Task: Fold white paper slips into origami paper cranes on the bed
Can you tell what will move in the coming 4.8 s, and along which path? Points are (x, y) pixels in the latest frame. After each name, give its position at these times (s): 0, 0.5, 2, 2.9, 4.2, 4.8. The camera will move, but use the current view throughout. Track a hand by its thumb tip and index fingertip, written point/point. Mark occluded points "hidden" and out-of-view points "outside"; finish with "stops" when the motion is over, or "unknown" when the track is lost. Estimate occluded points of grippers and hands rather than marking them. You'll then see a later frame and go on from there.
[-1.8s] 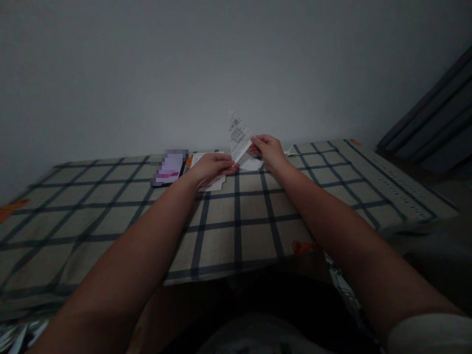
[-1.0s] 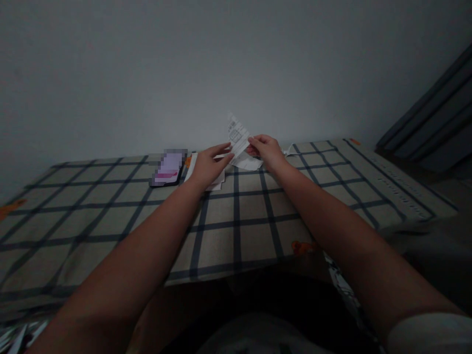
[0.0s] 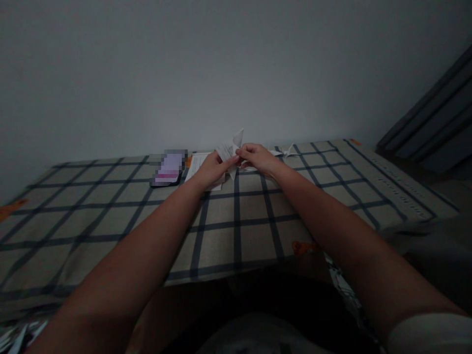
white printed paper slip: (232, 149) (226, 143) (236, 144) (234, 149) (240, 165) (236, 156)
left hand: (239, 158)/(240, 154) (216, 141)/(221, 142) (228, 156)/(227, 144) unknown
right hand: (234, 151)/(241, 159) (246, 143)/(249, 148) (246, 142)/(250, 149) (245, 148)/(248, 133) (242, 150)/(242, 148) (239, 153)/(243, 156)

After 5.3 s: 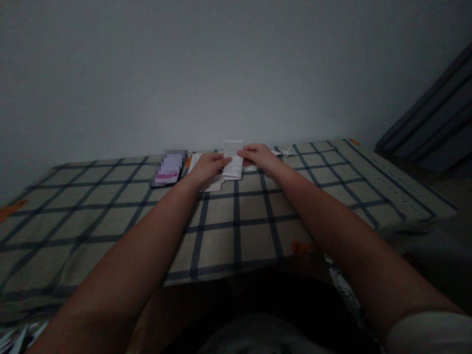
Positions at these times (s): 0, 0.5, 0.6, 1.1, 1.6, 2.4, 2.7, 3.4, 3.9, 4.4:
white printed paper slip: (233, 160) (235, 162) (235, 162) (234, 161) (232, 155) (232, 153) (231, 152) (228, 152) (227, 157) (222, 152)
left hand: (233, 160)/(233, 163) (234, 163)/(234, 165) (235, 163)/(233, 166) (234, 162)/(233, 165) (232, 156)/(232, 159) (229, 154)/(229, 158) (228, 153)/(227, 158) (227, 156)/(226, 158) (231, 159)/(230, 156) (229, 156)/(228, 152)
right hand: (237, 153)/(240, 156) (240, 148)/(242, 151) (240, 148)/(242, 151) (243, 145)/(240, 145) (240, 154)/(241, 157) (240, 154)/(241, 155) (239, 156)/(238, 155) (239, 159)/(238, 159) (238, 162)/(237, 160) (237, 166)/(234, 160)

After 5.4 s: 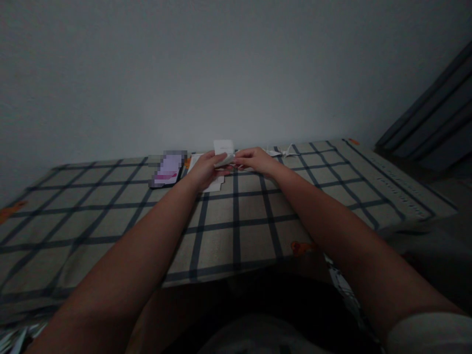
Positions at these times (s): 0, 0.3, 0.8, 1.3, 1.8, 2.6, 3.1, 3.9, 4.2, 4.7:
white printed paper slip: (225, 152) (227, 153) (231, 153) (232, 162) (234, 165) (230, 159) (230, 162) (232, 160) (229, 158) (228, 157)
left hand: (229, 157)/(231, 156) (230, 158)/(233, 154) (233, 160)/(234, 156) (232, 156)/(232, 155) (233, 160)/(234, 159) (227, 154)/(226, 155) (229, 155)/(226, 160) (227, 153)/(227, 155) (223, 150)/(225, 152) (222, 149)/(224, 150)
right hand: (234, 162)/(232, 163) (235, 156)/(236, 156) (238, 154)/(237, 147) (236, 156)/(236, 159) (236, 155)/(236, 157) (234, 154)/(236, 159) (234, 156)/(238, 162) (236, 154)/(240, 160) (234, 156)/(235, 159) (235, 158)/(234, 158)

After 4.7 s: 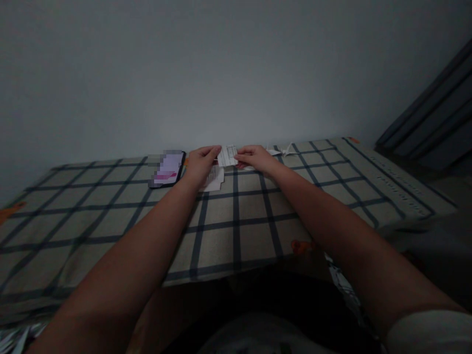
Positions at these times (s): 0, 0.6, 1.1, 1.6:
white printed paper slip: (228, 156) (229, 165) (230, 165) (233, 167)
left hand: (222, 148)/(223, 149) (230, 155)/(230, 156) stops

